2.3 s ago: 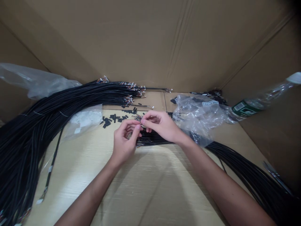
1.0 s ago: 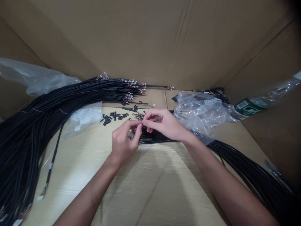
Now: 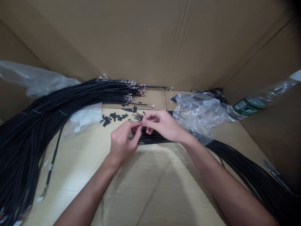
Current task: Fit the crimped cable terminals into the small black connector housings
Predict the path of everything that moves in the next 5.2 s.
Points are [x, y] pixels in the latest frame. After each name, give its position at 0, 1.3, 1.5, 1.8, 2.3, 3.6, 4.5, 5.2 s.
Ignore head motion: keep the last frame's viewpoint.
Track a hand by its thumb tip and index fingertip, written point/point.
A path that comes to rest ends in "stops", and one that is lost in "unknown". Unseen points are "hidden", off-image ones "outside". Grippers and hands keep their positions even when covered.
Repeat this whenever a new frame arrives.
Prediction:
left hand: [140, 129]/[142, 127] [142, 125]/[140, 127] [145, 127]/[141, 123] [144, 125]/[140, 122] [141, 125]/[138, 122] stops

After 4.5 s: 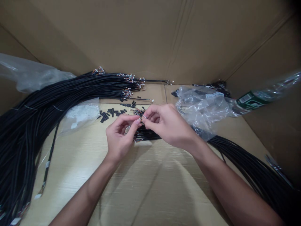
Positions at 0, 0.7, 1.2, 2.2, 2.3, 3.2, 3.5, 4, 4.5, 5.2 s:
right hand: [142, 119]/[142, 123] [141, 119]/[141, 124] [145, 119]/[146, 121] [144, 119]/[144, 123] [143, 119]/[144, 123] [144, 123]/[145, 126] [145, 124]/[146, 125] [141, 120]/[144, 125] [143, 117]/[145, 116] [147, 119]/[145, 121]

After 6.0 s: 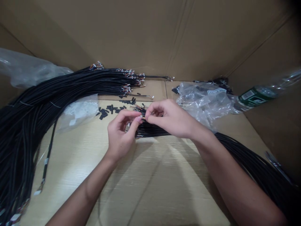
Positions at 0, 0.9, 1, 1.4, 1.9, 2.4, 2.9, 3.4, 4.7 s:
left hand: [142, 119]/[141, 115] [144, 120]/[143, 116] [144, 120]/[143, 116] [143, 120]/[142, 116] [142, 121]/[144, 118] [142, 123]/[145, 120] [142, 121]/[142, 117] [142, 119]/[141, 116] [141, 118]/[138, 116]
right hand: [147, 118]/[147, 122] [147, 120]/[147, 125] [147, 120]/[148, 125] [148, 120]/[149, 125] [148, 121]/[151, 126] [145, 122]/[147, 124] [145, 120]/[146, 125] [144, 124]/[144, 122] [146, 119]/[144, 108]

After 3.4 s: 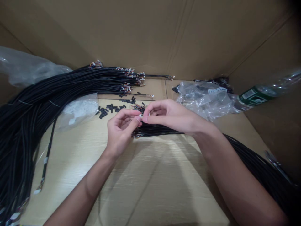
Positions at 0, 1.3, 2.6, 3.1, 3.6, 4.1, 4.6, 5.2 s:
left hand: [142, 118]/[140, 115] [141, 117]/[138, 115] [143, 120]/[137, 114] [143, 120]/[143, 108] [143, 120]/[143, 107] [142, 120]/[138, 115] [142, 118]/[137, 115] [141, 116]/[139, 112]
right hand: [144, 124]/[144, 121] [146, 118]/[144, 107] [145, 116]/[147, 115] [144, 117]/[145, 119] [144, 118]/[144, 120] [143, 115]/[145, 113] [143, 116]/[144, 118] [145, 118]/[148, 120]

